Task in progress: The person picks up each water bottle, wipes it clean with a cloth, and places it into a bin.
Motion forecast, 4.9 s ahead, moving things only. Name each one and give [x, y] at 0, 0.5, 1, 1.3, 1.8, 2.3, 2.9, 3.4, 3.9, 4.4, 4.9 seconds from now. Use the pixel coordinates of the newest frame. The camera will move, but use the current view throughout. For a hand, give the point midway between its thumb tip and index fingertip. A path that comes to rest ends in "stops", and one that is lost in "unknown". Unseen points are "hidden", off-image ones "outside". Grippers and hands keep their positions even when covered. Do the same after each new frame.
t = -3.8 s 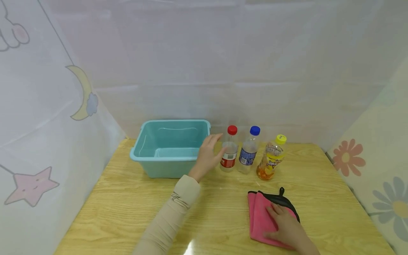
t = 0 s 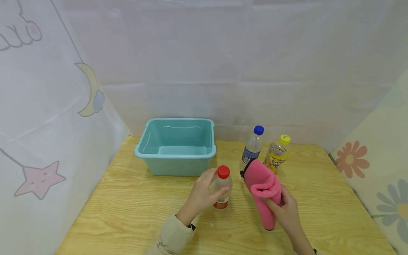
pink cloth with black trim: [263, 190] [256, 187] [244, 186] [241, 185] [238, 187] [238, 193] [237, 200] [238, 205] [239, 208] [244, 203] [247, 191]
right hand: [271, 191] [264, 187] [251, 184] [246, 185] [241, 187] [240, 193] [239, 198] [238, 198] [238, 202] [244, 199] [253, 190]

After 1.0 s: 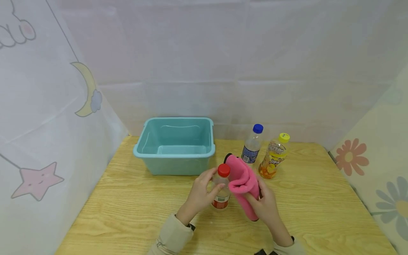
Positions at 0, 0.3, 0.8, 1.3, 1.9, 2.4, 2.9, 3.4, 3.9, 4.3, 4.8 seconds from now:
pink cloth with black trim: [244, 185] [240, 185] [238, 187] [238, 192] [237, 199] [237, 204] [239, 207] [243, 202] [247, 190] [245, 182] [242, 180]
right hand: [250, 184] [246, 184] [240, 186] [240, 192] [238, 197] [237, 197] [238, 201] [244, 198] [253, 189] [253, 185] [247, 182]

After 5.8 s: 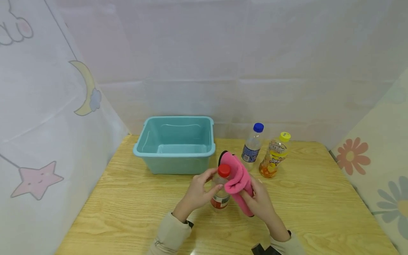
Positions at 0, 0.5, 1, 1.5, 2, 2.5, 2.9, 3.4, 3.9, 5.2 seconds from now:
pink cloth with black trim: [238, 181] [238, 186] [239, 192] [238, 200] [238, 208] [239, 209] [242, 206] [246, 201] [248, 195] [243, 183]
right hand: [243, 182] [242, 186] [241, 190] [239, 194] [237, 197] [236, 199] [240, 197] [248, 195] [252, 193] [248, 182]

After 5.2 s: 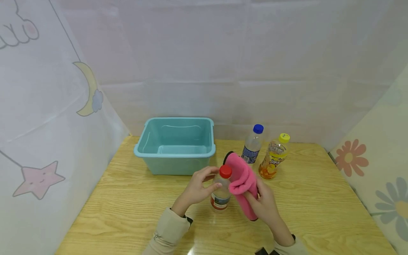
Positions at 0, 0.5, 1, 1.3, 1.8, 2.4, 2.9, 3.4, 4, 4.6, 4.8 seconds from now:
pink cloth with black trim: [243, 183] [240, 184] [240, 185] [240, 188] [239, 196] [239, 205] [240, 207] [241, 205] [246, 190] [248, 179] [247, 179]
right hand: [248, 183] [244, 182] [243, 184] [243, 186] [242, 191] [238, 194] [237, 197] [240, 196] [251, 185] [253, 176] [252, 175]

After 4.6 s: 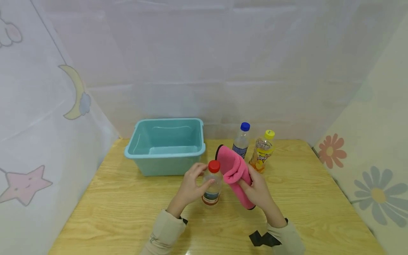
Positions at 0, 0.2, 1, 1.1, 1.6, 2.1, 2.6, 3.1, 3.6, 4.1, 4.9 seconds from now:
pink cloth with black trim: [237, 174] [236, 174] [228, 174] [228, 174] [228, 175] [230, 180] [230, 186] [230, 192] [231, 199] [232, 200] [237, 192]
right hand: [241, 171] [240, 171] [232, 172] [232, 171] [231, 171] [231, 175] [231, 179] [229, 183] [228, 187] [229, 189] [238, 185]

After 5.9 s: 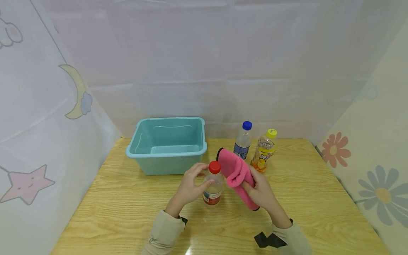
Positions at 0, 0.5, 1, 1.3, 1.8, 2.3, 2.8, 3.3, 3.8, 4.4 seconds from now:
pink cloth with black trim: [238, 176] [233, 177] [231, 179] [231, 182] [231, 189] [231, 197] [241, 194] [247, 199] [247, 206] [250, 210]
right hand: [244, 174] [236, 173] [233, 176] [234, 177] [232, 183] [229, 186] [243, 190] [251, 198] [247, 207] [242, 194]

